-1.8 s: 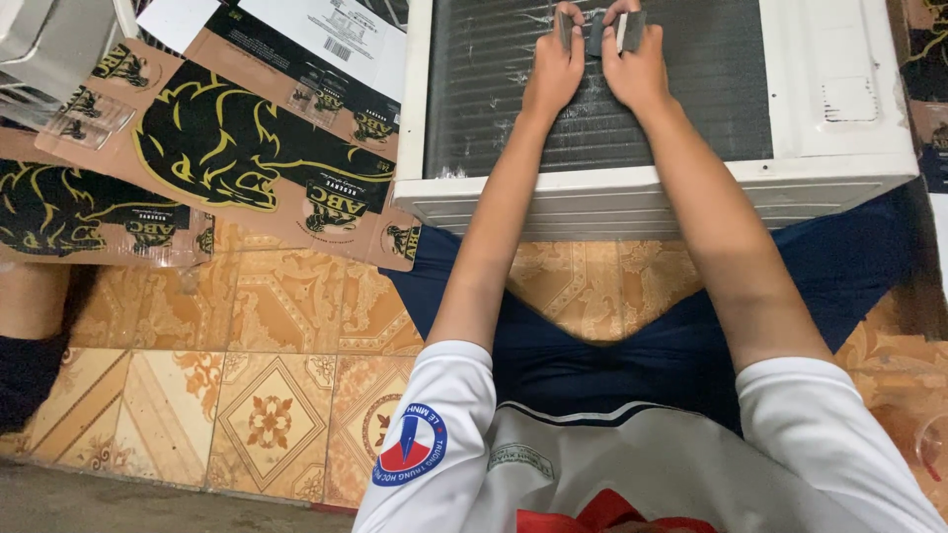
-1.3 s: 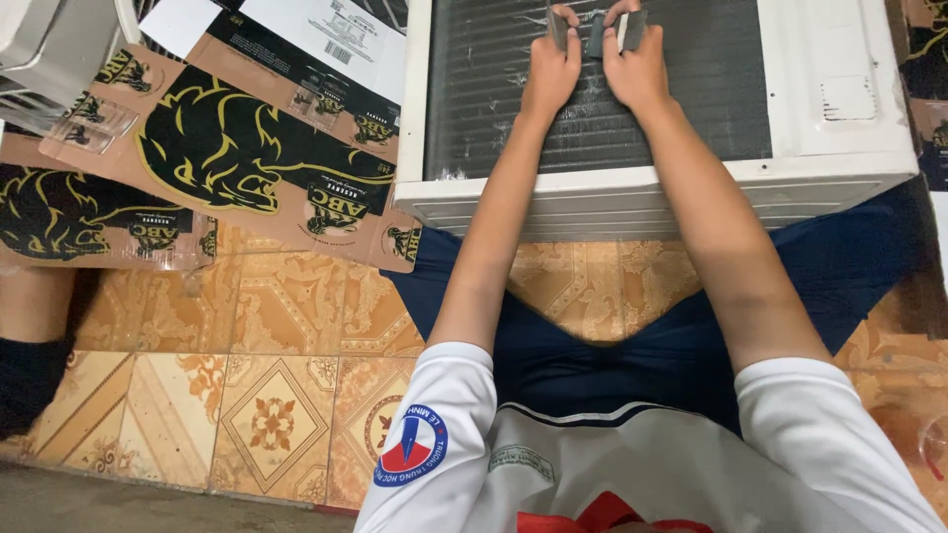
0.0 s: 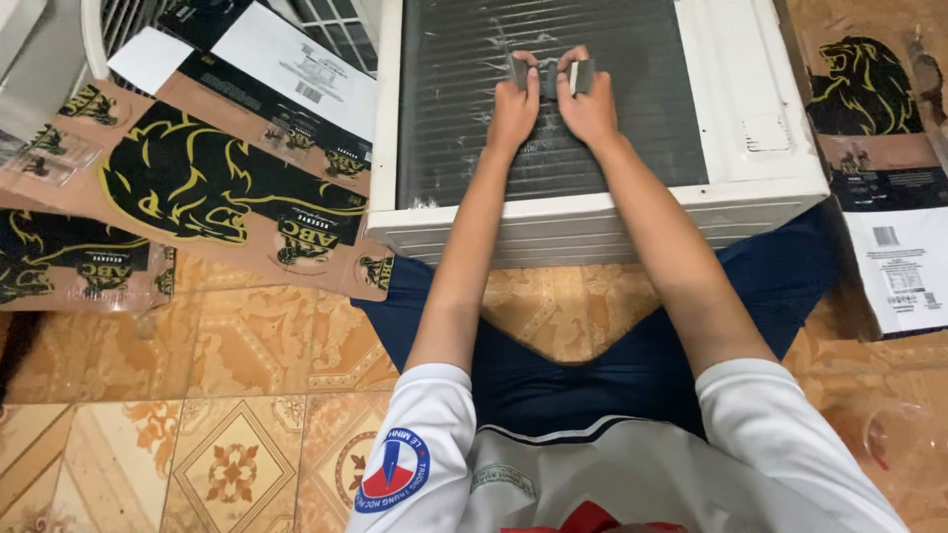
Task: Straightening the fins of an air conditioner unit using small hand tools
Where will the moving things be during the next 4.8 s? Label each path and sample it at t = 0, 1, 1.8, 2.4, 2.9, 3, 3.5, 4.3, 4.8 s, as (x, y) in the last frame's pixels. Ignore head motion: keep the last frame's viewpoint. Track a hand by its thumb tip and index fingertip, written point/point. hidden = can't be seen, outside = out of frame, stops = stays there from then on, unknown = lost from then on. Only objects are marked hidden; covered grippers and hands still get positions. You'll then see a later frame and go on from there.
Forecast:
left hand: (533, 74)/(536, 60) (532, 77)/(535, 61) (535, 83)/(540, 64) (551, 89)/(545, 70) (548, 89)/(545, 69) (550, 88)/(545, 69) (550, 87)/(545, 69) (536, 82)/(542, 77) (539, 82)/(545, 77)

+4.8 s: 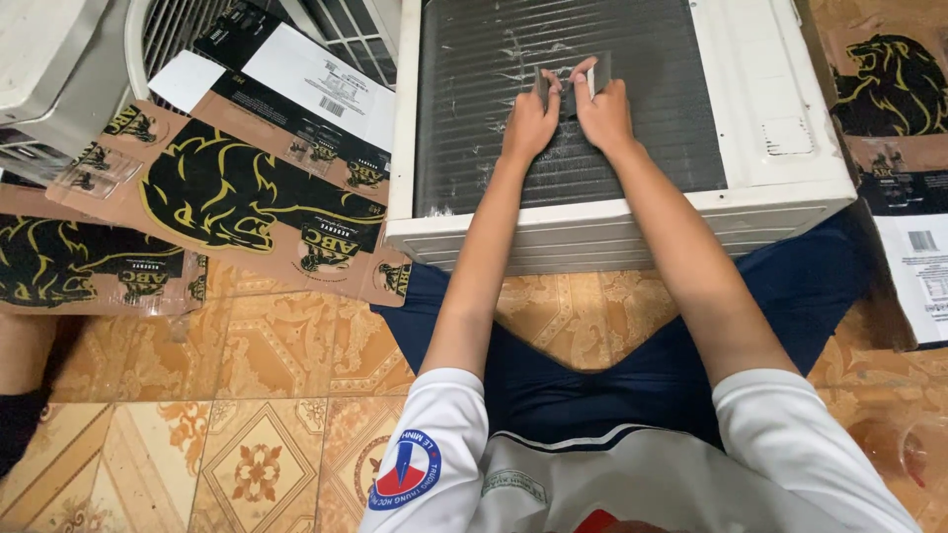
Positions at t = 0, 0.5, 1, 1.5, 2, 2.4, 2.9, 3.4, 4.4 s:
flat gray metal blade: (544, 90) (544, 92) (543, 90) (534, 90) (536, 93) (537, 96) (526, 95) (466, 110) (478, 105)
flat gray metal blade with a bright patch: (591, 84) (592, 86) (602, 81) (603, 83) (601, 84) (602, 86) (597, 90) (575, 94) (540, 99)
left hand: (552, 92)/(559, 87) (554, 91)/(559, 85) (554, 81)/(557, 78) (539, 82)/(552, 77) (539, 86)/(550, 90) (540, 92)/(550, 100) (536, 84)/(539, 103) (472, 105)/(478, 106) (496, 113)/(496, 102)
right hand: (582, 79)/(573, 80) (583, 77)/(573, 82) (595, 73)/(595, 78) (596, 70)/(587, 91) (594, 71)/(590, 102) (590, 71)/(597, 96) (587, 78)/(593, 103) (560, 98)/(560, 99) (526, 101)/(528, 90)

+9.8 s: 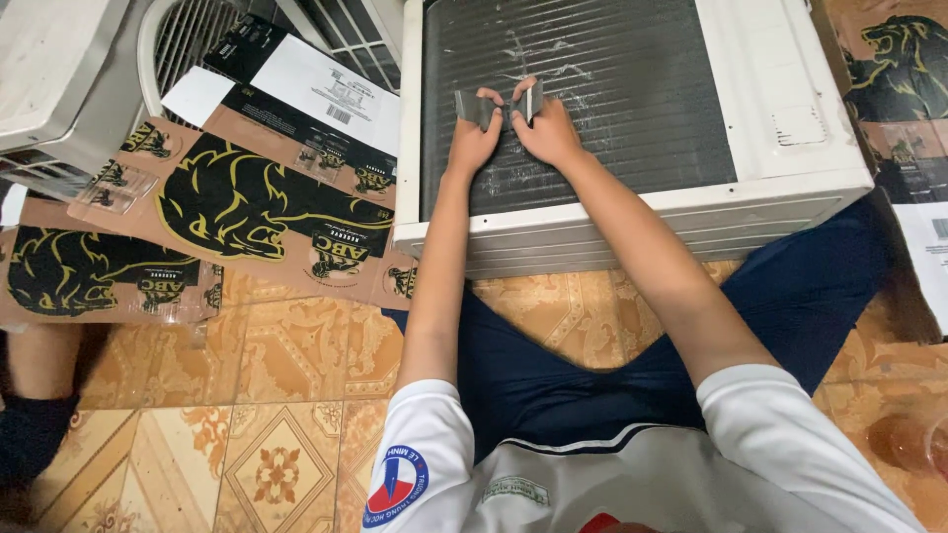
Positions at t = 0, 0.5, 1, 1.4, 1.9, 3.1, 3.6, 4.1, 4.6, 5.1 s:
left hand: (496, 115)/(499, 104) (496, 115)/(499, 104) (497, 115)/(500, 105) (497, 115)/(500, 105) (497, 115)/(500, 105) (499, 116)/(505, 105) (501, 113)/(505, 104) (490, 102)/(482, 114) (485, 108)/(488, 106) (489, 101)/(496, 99)
right hand: (521, 118)/(517, 99) (521, 117)/(517, 97) (521, 117)/(517, 98) (521, 116)/(517, 98) (521, 116)/(517, 98) (522, 117)/(515, 101) (516, 113)/(515, 96) (529, 87)/(526, 85) (532, 102)/(525, 91) (533, 99)/(530, 90)

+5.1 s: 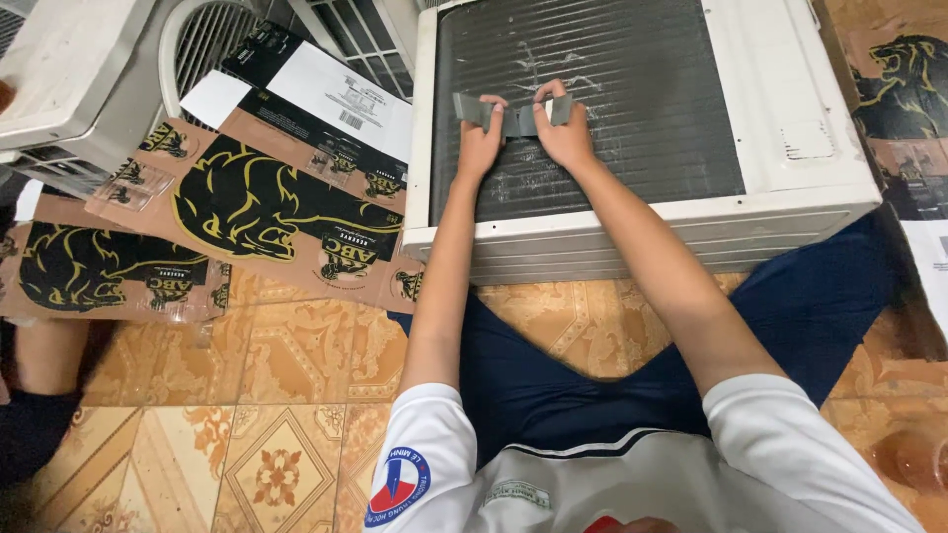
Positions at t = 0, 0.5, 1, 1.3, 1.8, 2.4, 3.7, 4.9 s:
flat gray metal blade: (483, 114) (486, 115) (486, 116) (484, 116) (481, 111) (481, 116) (532, 102) (534, 103)
flat gray metal blade with a bright patch: (550, 113) (543, 117) (546, 114) (553, 113) (512, 113) (623, 97) (602, 96) (615, 88)
left hand: (497, 110)/(505, 109) (500, 115)/(508, 113) (499, 115)/(506, 113) (499, 114)/(506, 112) (496, 112)/(491, 109) (495, 115)/(504, 112) (553, 123)/(551, 105) (551, 119)/(553, 108)
right hand: (541, 109)/(538, 100) (537, 113)/(531, 102) (543, 109)/(533, 94) (544, 93)/(533, 86) (510, 104)/(495, 99) (620, 73)/(615, 63) (590, 102)/(588, 100) (609, 77)/(607, 70)

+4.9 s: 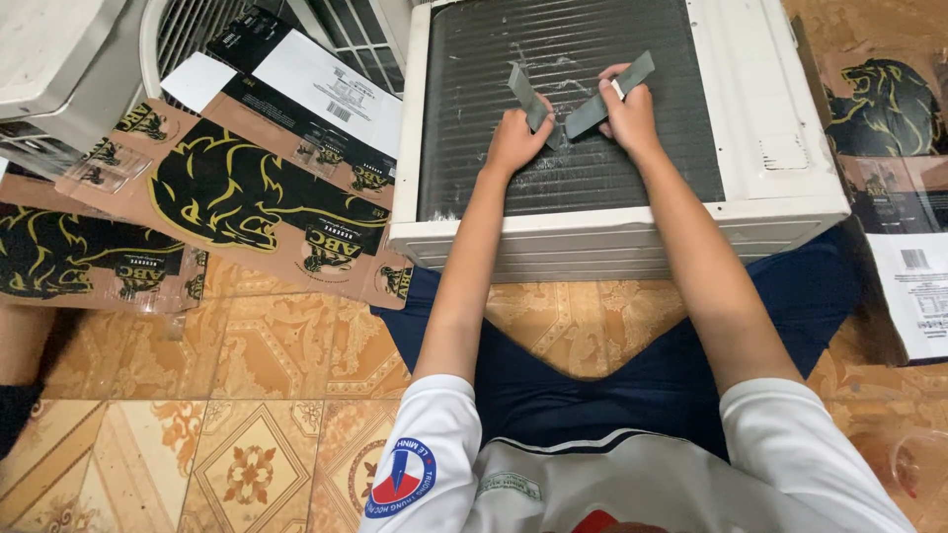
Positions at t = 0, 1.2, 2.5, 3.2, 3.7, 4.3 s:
right hand: (606, 85)/(604, 78) (617, 74)/(608, 77) (610, 89)/(605, 92) (602, 94)/(598, 90) (582, 113)/(580, 105) (586, 118)/(581, 112)

